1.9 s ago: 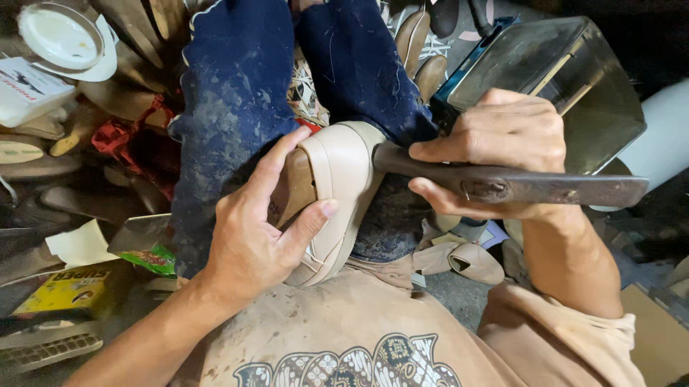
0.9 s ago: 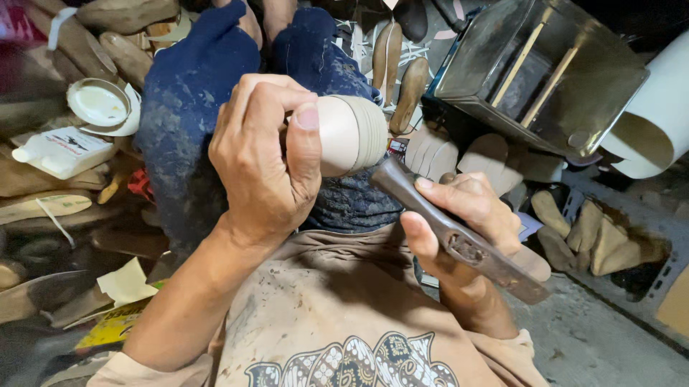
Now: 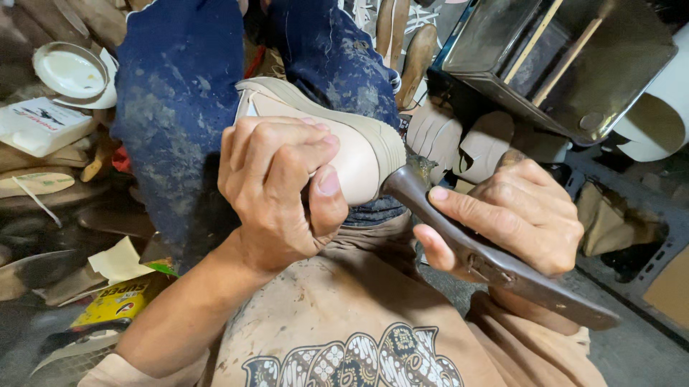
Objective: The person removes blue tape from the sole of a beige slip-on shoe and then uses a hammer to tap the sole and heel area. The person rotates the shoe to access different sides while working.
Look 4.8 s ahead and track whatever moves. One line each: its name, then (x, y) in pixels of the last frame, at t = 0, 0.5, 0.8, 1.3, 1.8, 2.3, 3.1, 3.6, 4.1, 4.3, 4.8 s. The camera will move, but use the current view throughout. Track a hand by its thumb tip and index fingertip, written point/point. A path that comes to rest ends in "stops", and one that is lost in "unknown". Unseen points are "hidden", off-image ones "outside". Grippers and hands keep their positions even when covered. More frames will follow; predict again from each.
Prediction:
beige slip-on shoe on wooden last: (339, 140) (307, 137) (301, 141) (282, 114) (280, 118) (274, 116) (275, 117) (279, 110) (298, 187) (300, 188) (299, 175)
cobbler's hammer: (490, 263) (483, 267) (479, 253) (489, 249) (426, 267) (414, 246) (408, 219) (399, 151) (437, 229) (418, 241) (411, 226)
left hand: (329, 179)/(332, 155) (329, 210)/(336, 188) (322, 225)/(328, 196) (253, 124)/(262, 96) (252, 126)/(258, 105) (257, 136)/(247, 121) (274, 177)/(235, 97) (276, 175)/(257, 113) (281, 188)/(262, 114) (281, 178)/(263, 106) (285, 173)/(268, 103)
right hand: (424, 230)/(436, 201) (405, 238)/(413, 211) (388, 241)/(400, 218) (436, 236)/(439, 204) (371, 233)/(382, 211) (364, 223)/(374, 198) (339, 209)/(345, 187) (324, 158)/(336, 143) (393, 226)/(394, 205) (373, 232)/(379, 212) (356, 214)/(364, 194)

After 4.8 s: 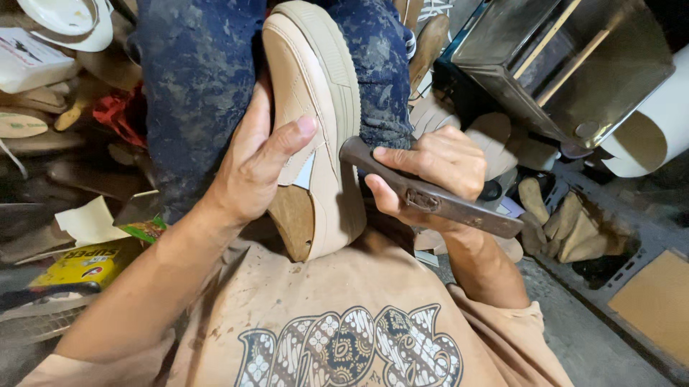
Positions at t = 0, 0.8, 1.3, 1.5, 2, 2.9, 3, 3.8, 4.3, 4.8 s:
beige slip-on shoe on wooden last: (317, 134) (305, 131) (303, 129) (299, 134) (304, 129) (323, 151) (321, 152) (278, 210) (313, 169) (319, 171)
cobbler's hammer: (425, 199) (422, 190) (443, 149) (451, 155) (466, 111) (474, 217) (476, 215) (451, 193) (537, 227) (472, 237)
left hand: (307, 127)/(292, 55) (308, 112)/(298, 40) (316, 115)/(302, 42) (313, 129)/(289, 37) (323, 142)/(291, 44) (329, 219)/(304, 70) (324, 220)/(308, 70) (283, 282)/(305, 116) (332, 221)/(305, 82) (333, 233)/(302, 94)
right hand: (370, 183)/(379, 163) (369, 158)/(379, 139) (378, 127)/(387, 111) (386, 134)/(393, 114) (381, 105)/(383, 90) (419, 186)/(431, 166) (415, 194)/(422, 171) (414, 215)/(417, 202) (508, 222)/(498, 194) (407, 198)/(419, 168)

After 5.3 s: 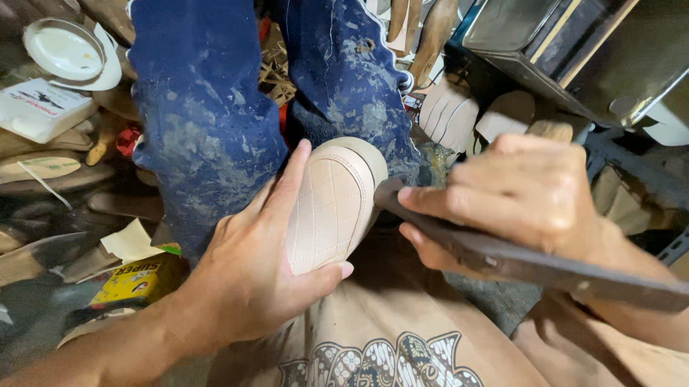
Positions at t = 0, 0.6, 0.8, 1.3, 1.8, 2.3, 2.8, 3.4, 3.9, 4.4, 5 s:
beige slip-on shoe on wooden last: (328, 215) (329, 217) (328, 217) (332, 218) (318, 189) (291, 153) (292, 157) (287, 164) (284, 168) (276, 175) (280, 154)
cobbler's hammer: (501, 258) (508, 263) (505, 260) (505, 219) (662, 234) (510, 263) (513, 253) (542, 239) (540, 251) (541, 233) (607, 188)
left hand: (344, 279)/(303, 149) (342, 282)/(294, 154) (344, 283)/(296, 155) (347, 285)/(298, 161) (305, 263)/(316, 104) (340, 203)/(314, 69) (349, 203)/(320, 80) (338, 199)/(317, 96) (344, 194)/(323, 104) (322, 169)/(329, 113) (349, 185)/(313, 75)
right hand: (406, 228)/(406, 206) (433, 238)/(432, 203) (428, 234)/(428, 201) (411, 210)/(408, 189) (536, 236)/(524, 184) (447, 222)/(467, 189) (442, 212)/(459, 182) (439, 217)/(439, 184) (456, 222)/(464, 181) (435, 197)/(433, 174) (498, 177)/(510, 141)

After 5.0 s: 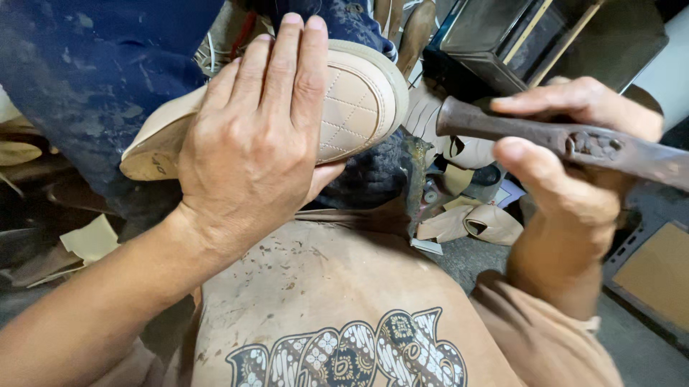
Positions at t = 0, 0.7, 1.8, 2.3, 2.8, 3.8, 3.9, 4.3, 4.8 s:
beige slip-on shoe on wooden last: (274, 116) (279, 97) (273, 122) (278, 126) (277, 140) (246, 122) (244, 118) (272, 101) (275, 96)
cobbler's hammer: (590, 146) (483, 192) (511, 146) (497, 199) (532, 147) (506, 176) (510, 177) (455, 230) (451, 223)
left hand: (341, 158)/(315, 26) (359, 151)/outside (346, 166)/(323, 20) (345, 174)/(338, 38) (352, 121)/(368, 73) (356, 141)/(379, 84) (364, 188)/(372, 127) (264, 86)/(198, 62) (249, 64)/(210, 50)
right hand: (490, 140)/(499, 108) (438, 170)/(447, 126) (430, 142)/(425, 115) (447, 186)/(453, 133) (452, 170)/(439, 141) (432, 193)/(425, 158) (438, 183)/(431, 153) (403, 221)/(405, 182) (406, 218)/(415, 168)

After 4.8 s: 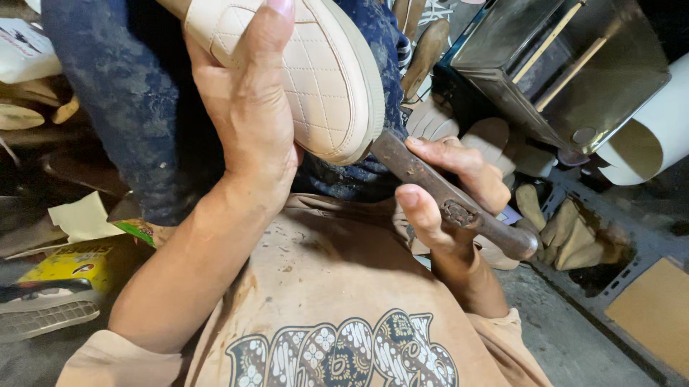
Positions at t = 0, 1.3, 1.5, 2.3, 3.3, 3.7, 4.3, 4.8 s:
beige slip-on shoe on wooden last: (296, 59) (293, 69) (278, 87) (307, 133) (301, 137) (302, 122) (300, 135) (209, 85)
cobbler's hammer: (454, 207) (467, 114) (481, 94) (490, 32) (409, 119) (524, 160) (414, 196) (586, 184)
left hand: (277, 20)/(241, 7) (293, 46)/(262, 32) (301, 116)/(247, 76) (320, 189)/(299, 146) (320, 186)/(296, 142) (317, 184)/(292, 140) (312, 180)/(286, 133) (274, 165)/(238, 101)
right hand: (411, 198)/(423, 153) (399, 145)/(393, 123) (480, 115)/(462, 110) (457, 74)/(435, 90) (416, 133)/(391, 165) (444, 180)/(422, 179) (365, 202)/(366, 241) (496, 205)/(468, 206)

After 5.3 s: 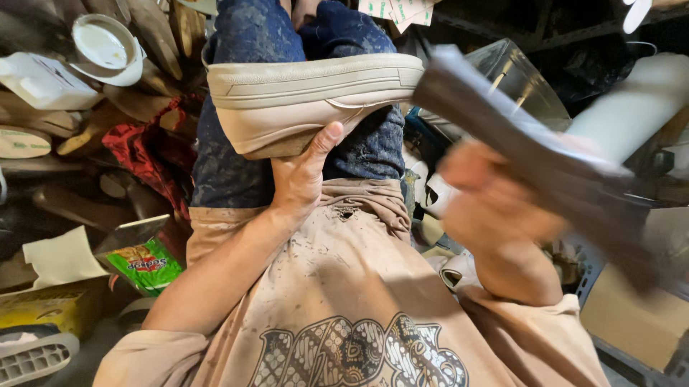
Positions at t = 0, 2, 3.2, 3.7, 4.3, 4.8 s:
beige slip-on shoe on wooden last: (310, 102) (331, 88) (394, 138) (392, 142) (393, 126) (366, 139)
cobbler's hammer: (538, 161) (512, 114) (598, 163) (551, 131) (569, 117) (510, 90)
left hand: (338, 135)/(312, 106) (390, 117)/(357, 68) (426, 152)/(412, 113) (425, 153)/(407, 118) (422, 150)/(406, 110) (388, 86)/(389, 74)
right hand: (460, 169)/(470, 137) (476, 127)/(477, 110) (569, 209)/(519, 184) (525, 169)/(506, 172) (536, 146)/(510, 161) (489, 110)/(471, 126)

